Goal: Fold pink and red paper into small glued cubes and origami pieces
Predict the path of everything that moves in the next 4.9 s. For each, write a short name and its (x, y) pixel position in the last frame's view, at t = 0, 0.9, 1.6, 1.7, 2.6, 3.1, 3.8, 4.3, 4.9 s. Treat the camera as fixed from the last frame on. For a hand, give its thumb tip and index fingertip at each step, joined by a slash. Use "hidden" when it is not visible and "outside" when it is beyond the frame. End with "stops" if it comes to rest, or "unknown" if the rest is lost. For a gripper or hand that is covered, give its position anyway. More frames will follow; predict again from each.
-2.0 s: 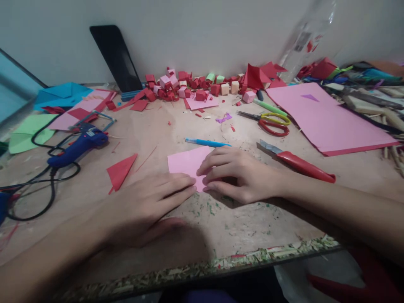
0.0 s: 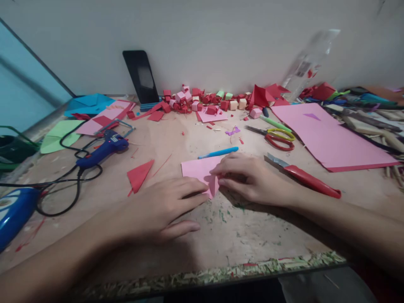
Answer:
left hand: (200, 227)/(210, 200) (200, 230)/(211, 202) (199, 218)/(208, 197) (198, 217)/(206, 197) (196, 220)/(206, 196) (197, 193)/(211, 180) (199, 188)/(209, 181) (199, 188)/(204, 185) (198, 194)/(208, 179)
right hand: (221, 180)/(212, 180) (217, 192)/(208, 192) (215, 195)/(209, 192) (216, 195)/(212, 194) (228, 191)/(214, 194) (225, 191)/(215, 196) (224, 192)/(215, 198) (216, 206)/(216, 200) (210, 202)/(218, 201)

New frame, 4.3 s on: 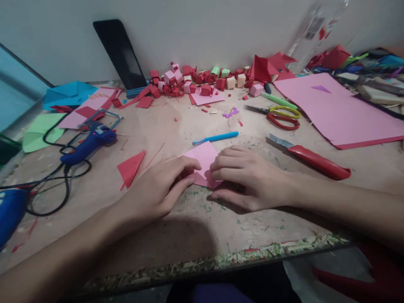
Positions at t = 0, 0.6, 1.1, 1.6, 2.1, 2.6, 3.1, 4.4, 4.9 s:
left hand: (193, 178)/(199, 174) (193, 184)/(203, 167) (194, 182)/(199, 173) (194, 180)/(195, 186) (189, 192)/(203, 190) (187, 193)/(201, 189) (187, 194)/(201, 190) (186, 193)/(185, 197) (194, 198)/(200, 187)
right hand: (213, 195)/(213, 189) (206, 192)/(215, 189) (209, 184)/(210, 189) (211, 186)/(208, 192) (213, 187)/(207, 194) (231, 174)/(213, 186) (223, 189)/(215, 199) (230, 186)/(216, 198) (230, 167)/(214, 178)

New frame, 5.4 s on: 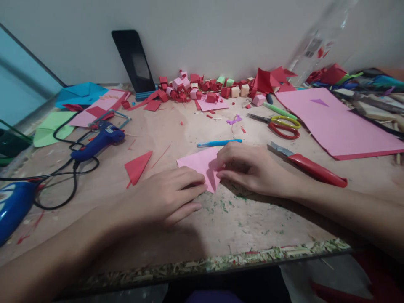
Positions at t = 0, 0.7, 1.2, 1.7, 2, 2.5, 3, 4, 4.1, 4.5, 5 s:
left hand: (201, 202)/(206, 191) (199, 205)/(205, 193) (200, 203)/(207, 191) (202, 205)/(212, 188) (204, 205)/(212, 186) (204, 207)/(212, 186) (198, 201)/(205, 192) (205, 217)/(211, 193) (206, 218)/(211, 194) (202, 210)/(208, 195) (203, 211)/(204, 195)
right hand: (221, 174)/(215, 172) (218, 189)/(209, 182) (218, 190)/(210, 183) (219, 189)/(209, 182) (227, 186)/(221, 192) (226, 190)/(219, 197) (227, 190)/(216, 195) (225, 190)/(215, 195) (226, 189)/(216, 195) (229, 187)/(216, 193) (226, 196)/(216, 200)

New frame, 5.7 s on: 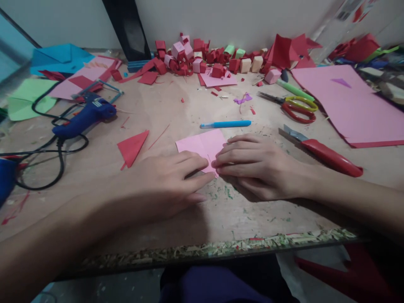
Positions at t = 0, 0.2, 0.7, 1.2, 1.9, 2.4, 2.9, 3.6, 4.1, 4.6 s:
small folded pink paper: (203, 148) (203, 148) (204, 148) (204, 148) (205, 150) (211, 149) (226, 165) (227, 167) (227, 169) (228, 163)
left hand: (201, 194)/(212, 178) (201, 195)/(212, 180) (206, 201)/(212, 179) (208, 201)/(211, 181) (213, 204)/(216, 180) (213, 204)/(224, 181) (220, 203)/(210, 205) (212, 183)/(205, 180) (213, 177)/(204, 176) (211, 173)/(203, 173)
right hand: (230, 178)/(217, 180) (231, 179)/(217, 180) (231, 179)/(220, 184) (232, 177)/(217, 180) (235, 156)/(218, 161) (241, 145)/(221, 148) (240, 151)/(222, 150) (235, 151)/(216, 152) (238, 152)/(217, 156) (235, 151)/(215, 152)

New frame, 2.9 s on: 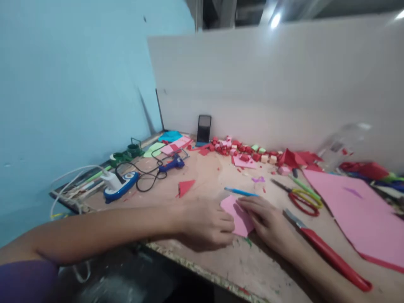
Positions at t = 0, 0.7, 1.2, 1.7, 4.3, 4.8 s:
left hand: (228, 239)/(221, 238) (226, 226)/(222, 221) (228, 223)/(222, 220) (228, 220)/(222, 218) unknown
right hand: (250, 211)/(238, 206) (246, 208)/(234, 205) (246, 208)/(233, 206) (245, 207)/(233, 204) (254, 200)/(247, 199) (261, 207)/(249, 203)

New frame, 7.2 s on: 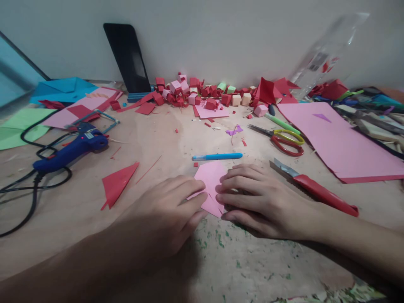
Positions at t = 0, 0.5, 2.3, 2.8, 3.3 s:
right hand: (226, 218)/(215, 207) (225, 213)/(217, 203) (228, 215)/(215, 212) (232, 214)/(217, 212) (236, 215)/(224, 219)

